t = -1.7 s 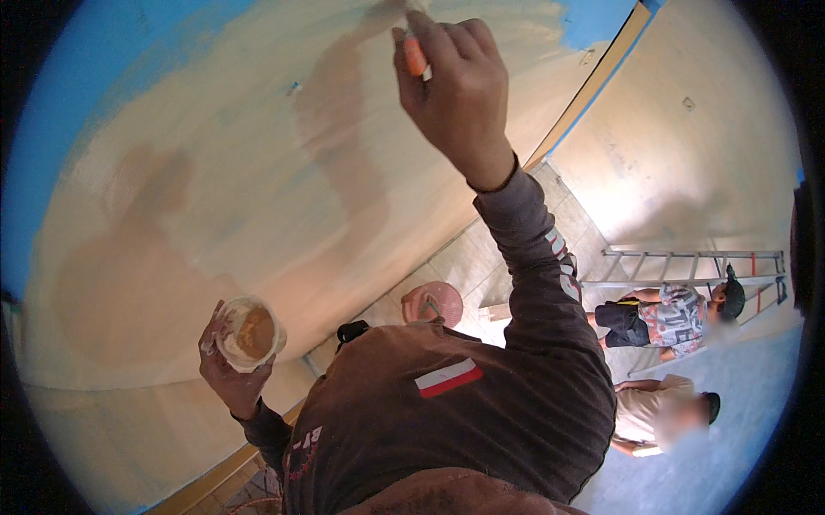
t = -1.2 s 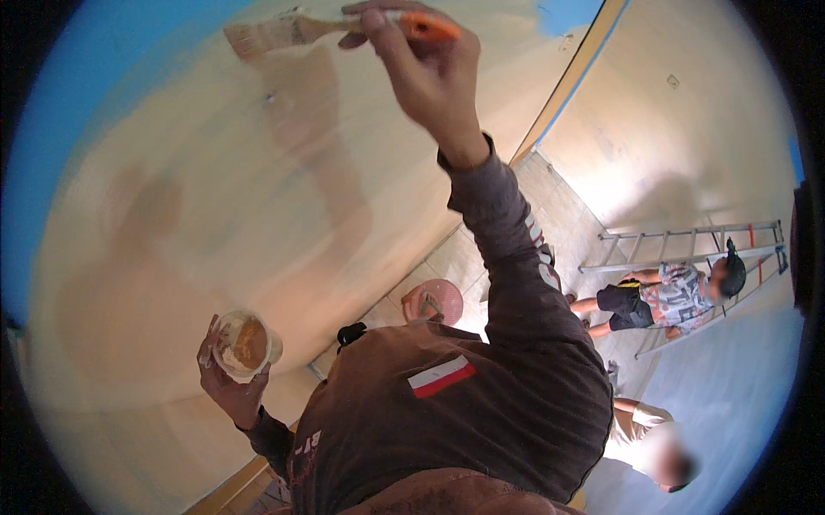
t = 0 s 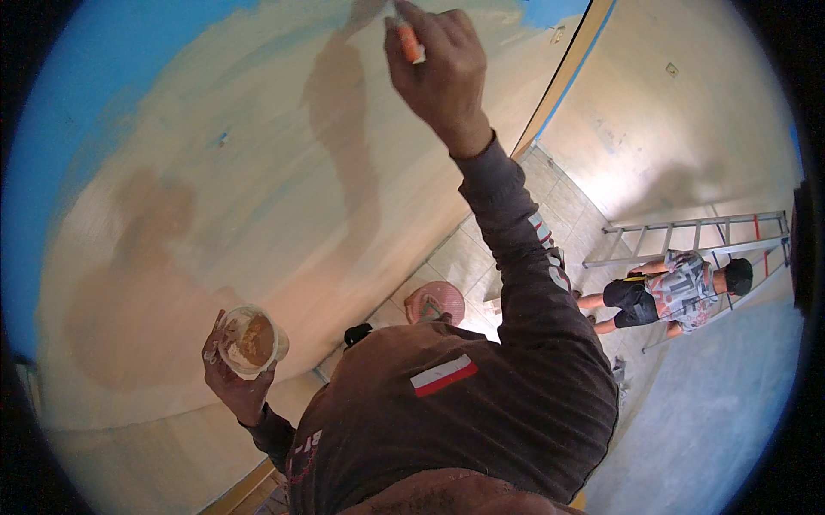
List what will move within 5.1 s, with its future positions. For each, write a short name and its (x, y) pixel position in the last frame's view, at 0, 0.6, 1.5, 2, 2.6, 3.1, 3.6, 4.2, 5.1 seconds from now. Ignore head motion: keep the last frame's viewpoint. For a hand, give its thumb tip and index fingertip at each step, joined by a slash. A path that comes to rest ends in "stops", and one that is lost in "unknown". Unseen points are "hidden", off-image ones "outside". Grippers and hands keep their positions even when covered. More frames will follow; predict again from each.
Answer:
paintbrush with orange-tipped handle: (404, 26) (215, 148) (393, 67) (256, 214) (256, 291) (248, 248) (149, 50) outside outside
clear plastic cup of paint: (251, 341) (251, 349) (251, 310) (249, 267) (261, 286) (253, 279) (115, 231) (137, 228) (159, 254)
left hand: (277, 355)/(219, 325) (278, 363)/(221, 336) (281, 328)/(216, 296) (282, 291)/(183, 254) (297, 306)/(209, 259) (288, 296)/(190, 262) (142, 227)/(54, 222) (167, 236)/(71, 208) (193, 259)/(89, 235)
right hand: (389, 33)/(401, 6) (233, 162)/(212, 141) (419, 48)/(397, 48) (261, 204)/(254, 195) (277, 284)/(250, 285) (256, 243)/(248, 236) outside/(174, 19) outside outside

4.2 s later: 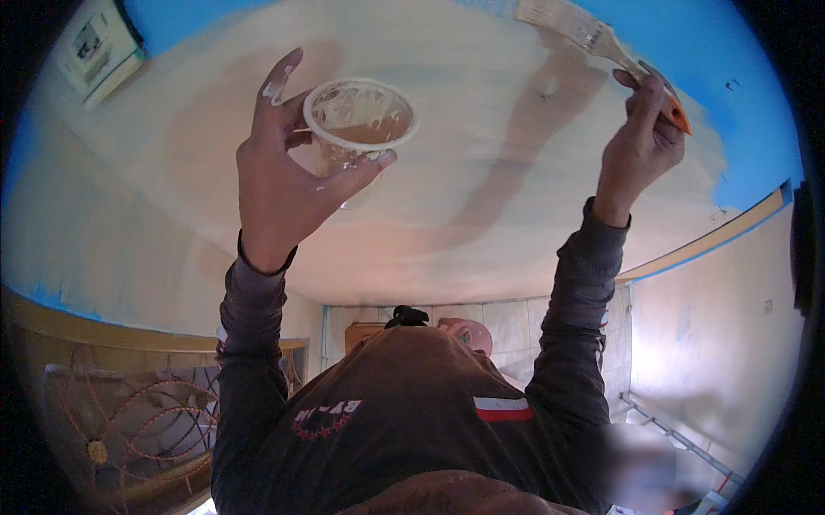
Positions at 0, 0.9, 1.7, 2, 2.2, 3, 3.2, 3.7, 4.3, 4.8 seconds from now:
paintbrush with orange-tipped handle: (614, 50) (572, 33) (487, 42) (542, 24) (617, 58) (556, 45) (662, 101) (451, 29) (685, 119) (605, 45)
clear plastic cup of paint: (358, 126) (361, 162) (352, 175) (354, 170) (354, 170) (347, 173) (344, 174) (373, 176) (360, 177) (370, 178)
left hand: (376, 153)/(305, 53) (384, 189)/(304, 89) (374, 202)/(297, 101) (375, 200)/(294, 97) (376, 203)/(298, 95) (362, 210)/(299, 95) (359, 214)/(298, 98) (386, 217)/(329, 92) (373, 217)/(314, 94) (381, 219)/(327, 94)
right hand: (653, 83)/(640, 70) (602, 59)/(599, 46) (502, 73)/(505, 50) (562, 49)/(561, 28) (636, 80)/(636, 66) (583, 64)/(580, 53) (681, 120)/(679, 111) (462, 47)/(467, 28) (696, 135)/(697, 128) (624, 58)/(619, 43)

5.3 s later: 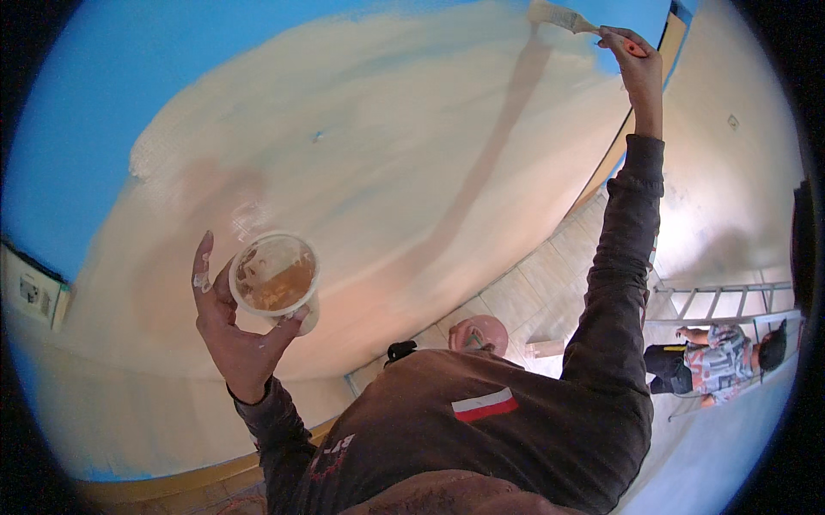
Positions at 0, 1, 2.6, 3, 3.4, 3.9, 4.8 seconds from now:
paintbrush with orange-tipped handle: (588, 27) (567, 22) (606, 58) (386, 99) (351, 254) (334, 267) (239, 36)
clear plastic cup of paint: (276, 278) (272, 278) (289, 280) (344, 297) (320, 297) (320, 280) (206, 208)
left hand: (302, 306)/(208, 235) (297, 307)/(208, 233) (312, 316)/(229, 223) (369, 326)/(277, 249) (348, 321)/(249, 265) (367, 298)/(266, 234) (249, 206)/(147, 183)
right hand: (607, 34)/(603, 28) (591, 32)/(584, 31) (612, 63)/(605, 57) (419, 102)/(410, 84) (359, 255)/(345, 245) (348, 279)/(329, 268) (273, 3)/(269, 12)

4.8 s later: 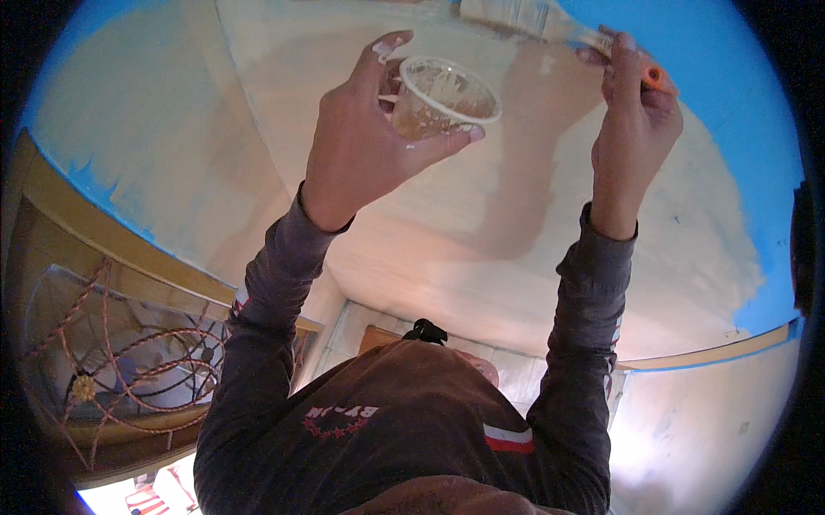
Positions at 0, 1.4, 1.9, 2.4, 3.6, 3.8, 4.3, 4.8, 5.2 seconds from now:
paintbrush with orange-tipped handle: (574, 32) (667, 110) outside (647, 12) outside (684, 3) (686, 41) (594, 47) (644, 105)
clear plastic cup of paint: (438, 100) (418, 127) (421, 123) (410, 121) (395, 122) (406, 116) (414, 124) (424, 146) (410, 157)
left hand: (466, 134)/(413, 35) (437, 156)/(392, 64) (445, 156)/(390, 65) (436, 151)/(380, 62) (426, 156)/(367, 64) (434, 149)/(380, 58) (446, 161)/(387, 65) (446, 183)/(398, 85) (431, 193)/(379, 90)
right hand: (616, 45)/(603, 42) (693, 143)/(691, 135) (565, 1)/outside (684, 36)/(673, 26) outside (712, 26)/(707, 22) (712, 63)/(710, 59) (632, 65)/(627, 61) (674, 145)/(669, 137)

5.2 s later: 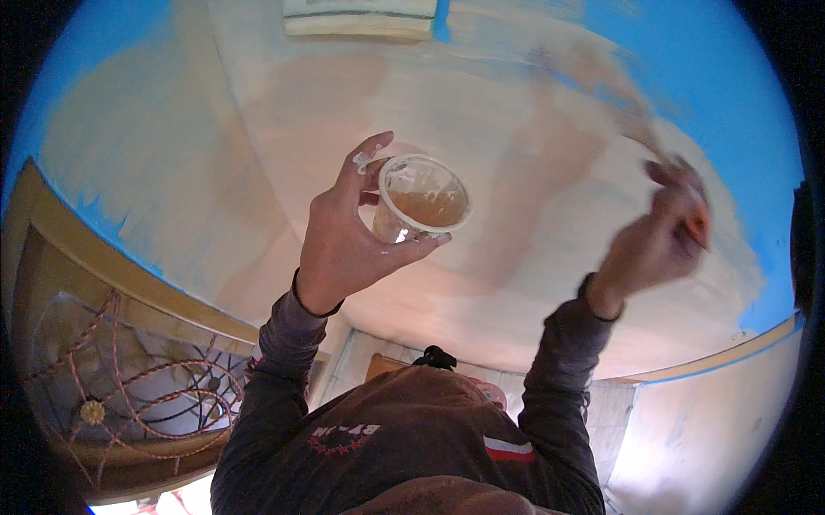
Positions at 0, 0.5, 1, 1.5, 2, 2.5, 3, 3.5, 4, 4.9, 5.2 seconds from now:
paintbrush with orange-tipped handle: (647, 135) (637, 146) (548, 141) (690, 198) (590, 112) (734, 211) (631, 83) (758, 203) outside hidden hidden
left hand: (442, 235)/(387, 133) (428, 236)/(378, 139) (423, 240)/(378, 140) (423, 241)/(384, 141) (422, 239)/(392, 139) (417, 237)/(393, 138) (422, 241)/(398, 135) (426, 248)/(391, 141) (435, 249)/(397, 141) stops
right hand: (677, 174)/(672, 166) (653, 168)/(657, 164) (553, 180)/(559, 168) (700, 223)/(704, 212) (603, 129)/(604, 113) (744, 234)/(743, 224) (657, 94)/(648, 96) (769, 231)/(768, 223) outside unknown

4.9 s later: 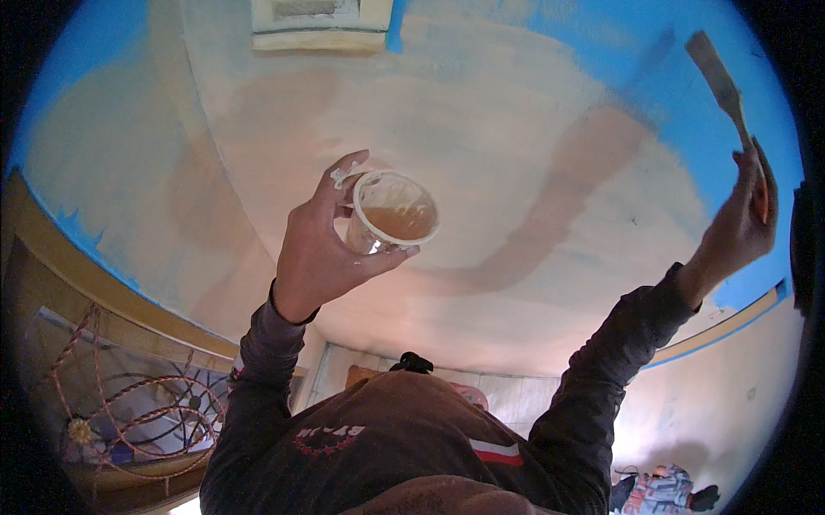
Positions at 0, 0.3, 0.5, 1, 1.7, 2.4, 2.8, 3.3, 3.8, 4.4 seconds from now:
paintbrush with orange-tipped handle: (737, 116) (654, 7) outside (642, 43) (657, 96) (650, 108) (740, 209) (739, 189) (738, 172) (714, 135)
clear plastic cup of paint: (392, 214) (392, 213) (388, 212) (385, 213) (385, 215) (383, 211) (374, 216) (367, 213) (389, 226) (415, 245)
left hand: (410, 248)/(364, 152) (409, 247)/(363, 152) (408, 245)/(360, 153) (405, 245)/(359, 154) (401, 249)/(359, 151) (386, 244)/(363, 152) (366, 254)/(363, 149) (355, 249)/(359, 152) (376, 270)/(384, 157) (411, 298)/(406, 179)
right hand: (745, 149)/(752, 141) outside outside (670, 54)/(656, 41) (696, 116)/(683, 102) (679, 132)/(670, 119) (744, 183)/(730, 177) (745, 189)/(732, 183) (748, 184)/(743, 174) (737, 160)/(730, 145)

